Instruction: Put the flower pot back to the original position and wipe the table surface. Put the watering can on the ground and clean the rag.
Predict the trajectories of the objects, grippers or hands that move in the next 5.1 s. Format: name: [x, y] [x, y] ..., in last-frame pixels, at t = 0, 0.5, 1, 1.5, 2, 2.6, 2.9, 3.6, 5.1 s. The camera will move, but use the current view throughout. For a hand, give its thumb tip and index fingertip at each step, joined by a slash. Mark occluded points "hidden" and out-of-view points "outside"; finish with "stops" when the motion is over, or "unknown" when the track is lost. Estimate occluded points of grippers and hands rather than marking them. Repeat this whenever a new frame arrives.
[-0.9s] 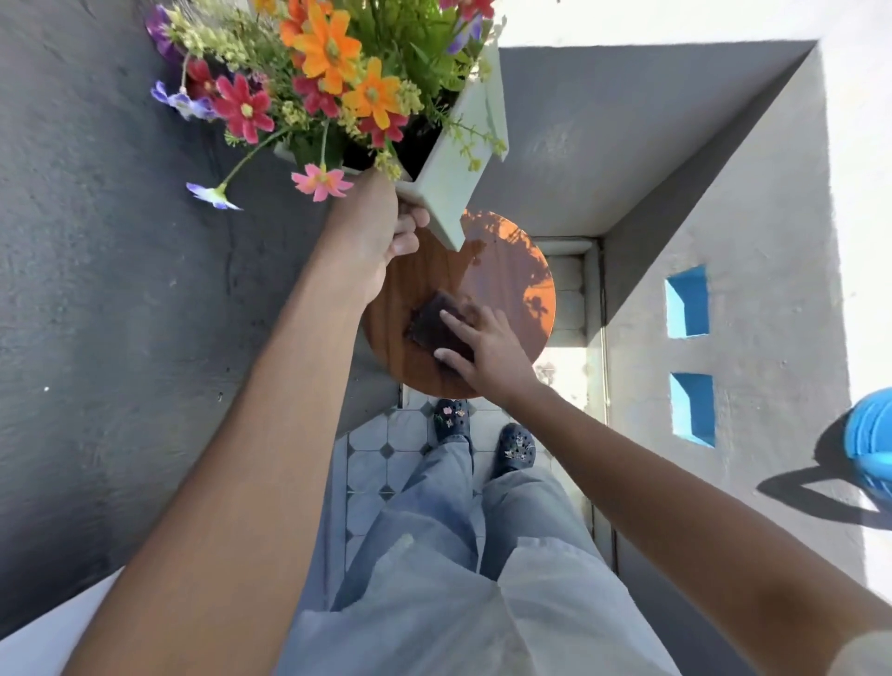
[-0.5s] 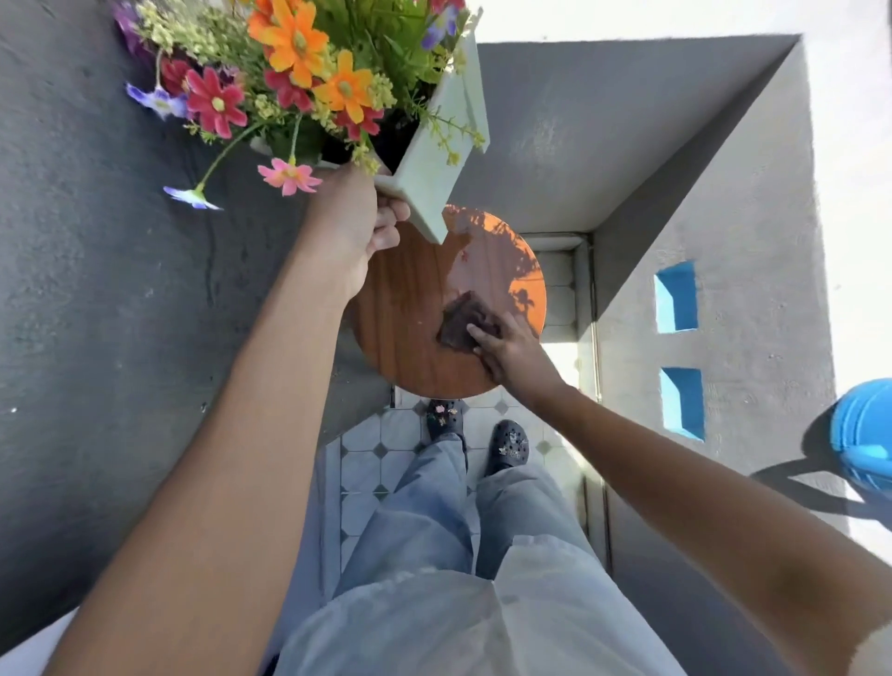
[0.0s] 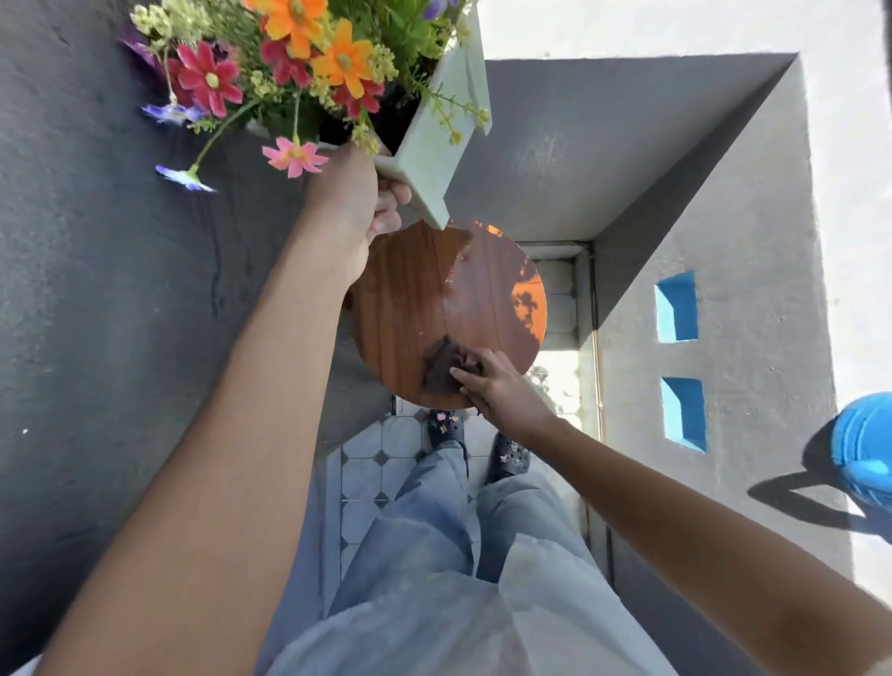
white flower pot with colorful flowers: [355, 72] [353, 55] [348, 44] [348, 51] [364, 78] [407, 214] [417, 267] [454, 292] [437, 286]
brown rag: [447, 367] [393, 375] [395, 274] [403, 220] [489, 231] [519, 305] [527, 387] [660, 456] outside
blue watering can: [866, 447] [866, 447] [866, 447] [866, 447] [866, 447] [866, 447] [866, 447] [866, 447] outside
left hand: [368, 174]/[395, 166] [376, 158]/[402, 143] [364, 135]/[387, 120] [363, 132]/[387, 124] [384, 175]/[412, 166] [430, 320]/[452, 310] [455, 360]/[478, 364] [530, 372]/[542, 405] outside
right hand: [464, 387]/[454, 369] [413, 393]/[400, 375] [410, 303]/[400, 284] [405, 247]/[401, 228] [489, 256]/[491, 233] [531, 333]/[527, 313] [538, 404]/[533, 387] [717, 453]/[638, 424] outside

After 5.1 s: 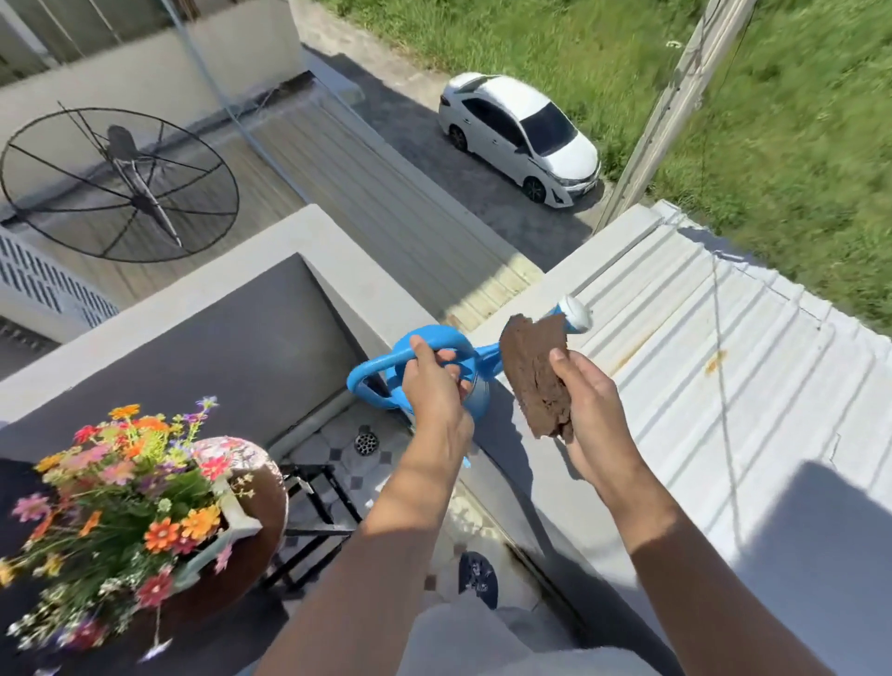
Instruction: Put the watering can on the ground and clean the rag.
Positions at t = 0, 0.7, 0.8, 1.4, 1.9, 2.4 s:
brown rag: [537, 371] [384, 459] [386, 469] [402, 464] [391, 454] [385, 466]
blue watering can: [440, 374] [338, 434] [345, 444] [374, 468] [378, 465] [373, 474]
left hand: [419, 337]/[444, 351] [321, 414]/[335, 437] [330, 432]/[344, 452] [369, 464]/[375, 475] [365, 453]/[367, 468] [371, 463]/[374, 457]
right hand: [551, 353]/[533, 354] [384, 459]/[386, 450] [383, 470]/[380, 465] [407, 461]/[402, 462] [394, 450]/[392, 450] [376, 456]/[377, 462]

